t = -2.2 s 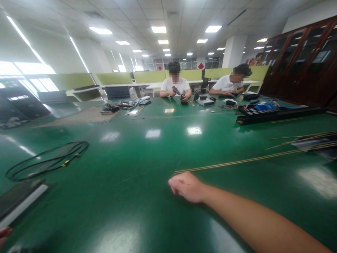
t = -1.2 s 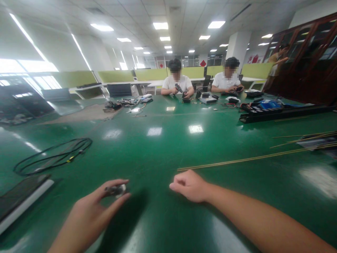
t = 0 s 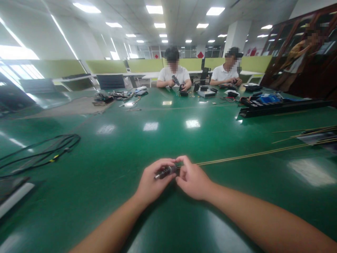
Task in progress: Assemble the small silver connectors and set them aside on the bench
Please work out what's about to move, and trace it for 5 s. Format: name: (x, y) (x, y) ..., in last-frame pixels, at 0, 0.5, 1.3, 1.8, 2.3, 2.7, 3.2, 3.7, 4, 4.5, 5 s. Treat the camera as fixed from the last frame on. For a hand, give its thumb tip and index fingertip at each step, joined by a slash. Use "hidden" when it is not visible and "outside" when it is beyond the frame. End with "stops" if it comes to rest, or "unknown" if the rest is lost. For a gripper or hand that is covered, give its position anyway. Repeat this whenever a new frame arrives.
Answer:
small silver cylindrical connector with dark shaft: (167, 171) (169, 170) (170, 167) (169, 162) (172, 168) stops
left hand: (175, 173)/(175, 167) (175, 172)/(176, 163) (175, 172)/(174, 163) (173, 168)/(172, 161) (174, 172)/(170, 160) (174, 172)/(171, 166) (176, 173)/(173, 166) (175, 174)/(171, 167) (175, 174)/(171, 170) stops
right hand: (179, 179)/(175, 163) (179, 181)/(173, 164) (178, 182)/(172, 164) (178, 183)/(171, 167) (179, 177)/(175, 163) (179, 177)/(176, 166) (180, 173)/(176, 165) (177, 172)/(175, 168) (176, 174)/(176, 171) stops

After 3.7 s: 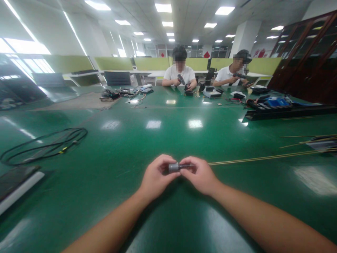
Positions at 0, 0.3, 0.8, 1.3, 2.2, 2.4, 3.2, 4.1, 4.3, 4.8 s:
small silver cylindrical connector with dark shaft: (177, 167) (177, 169) (177, 169) (177, 168) (177, 169) (177, 169) (175, 168) (174, 166) (173, 165) (172, 163)
left hand: (180, 172)/(176, 165) (179, 173)/(175, 168) (179, 173)/(176, 168) (178, 173)/(175, 168) (178, 173)/(175, 167) (178, 173)/(175, 167) (177, 172)/(173, 166) (176, 170)/(172, 164) (175, 169)/(172, 163) (174, 168)/(170, 161)

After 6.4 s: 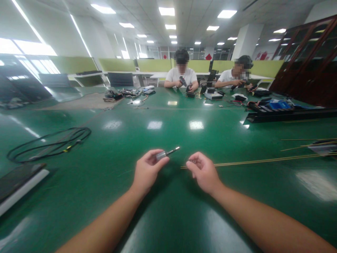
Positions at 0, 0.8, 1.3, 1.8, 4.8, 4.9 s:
small silver cylindrical connector with dark shaft: (164, 154) (100, 188) hidden hidden hidden hidden
left hand: (169, 158)/(164, 152) (124, 186)/(118, 176) unknown
right hand: (186, 162)/(189, 164) (189, 158)/(195, 176) (188, 160)/(194, 176) (187, 158)/(193, 178) (176, 177)/(177, 181) (177, 178)/(177, 181)

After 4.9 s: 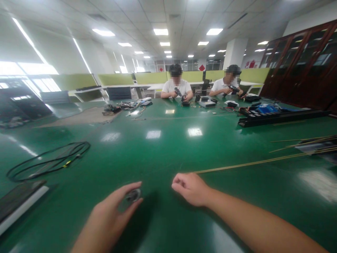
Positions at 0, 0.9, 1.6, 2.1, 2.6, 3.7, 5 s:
right hand: (173, 186)/(174, 189) (177, 190)/(178, 191) (178, 194)/(180, 195) (176, 193)/(178, 196) (180, 179)/(180, 179) (181, 180)/(178, 176) (178, 180)/(180, 179)

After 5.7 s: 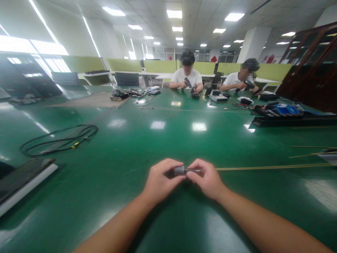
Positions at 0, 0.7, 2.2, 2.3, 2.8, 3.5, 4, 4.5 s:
small silver cylindrical connector with dark shaft: (183, 171) (182, 169) (178, 165) (178, 165) (176, 165) (175, 164) (176, 164) (166, 156)
left hand: (185, 175)/(184, 167) (184, 174)/(183, 166) (180, 170)/(178, 162) (180, 170)/(178, 161) (179, 170)/(177, 161) (178, 169)/(176, 160) (177, 168)/(176, 160) (172, 158)/(166, 153)
right hand: (187, 173)/(190, 174) (188, 171)/(191, 172) (189, 168)/(190, 168) (189, 168)/(191, 168) (189, 168)/(191, 167) (189, 167)/(191, 167) (190, 167)/(191, 166) (201, 156)/(199, 165)

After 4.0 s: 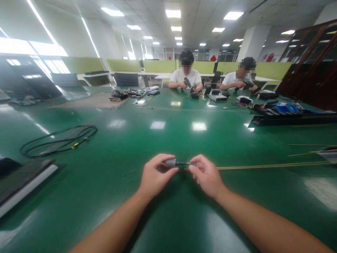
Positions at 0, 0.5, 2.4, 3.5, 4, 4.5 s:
small silver cylindrical connector with dark shaft: (175, 163) (166, 155) (11, 252) (11, 252) (69, 205) (104, 176)
left hand: (177, 168)/(175, 159) (171, 157)/(165, 152) (186, 175)/(191, 171) unknown
right hand: (189, 166)/(191, 165) (200, 155)/(198, 164) (183, 174)/(184, 176) (179, 182)/(181, 182) (179, 182)/(181, 183) (178, 183)/(182, 186)

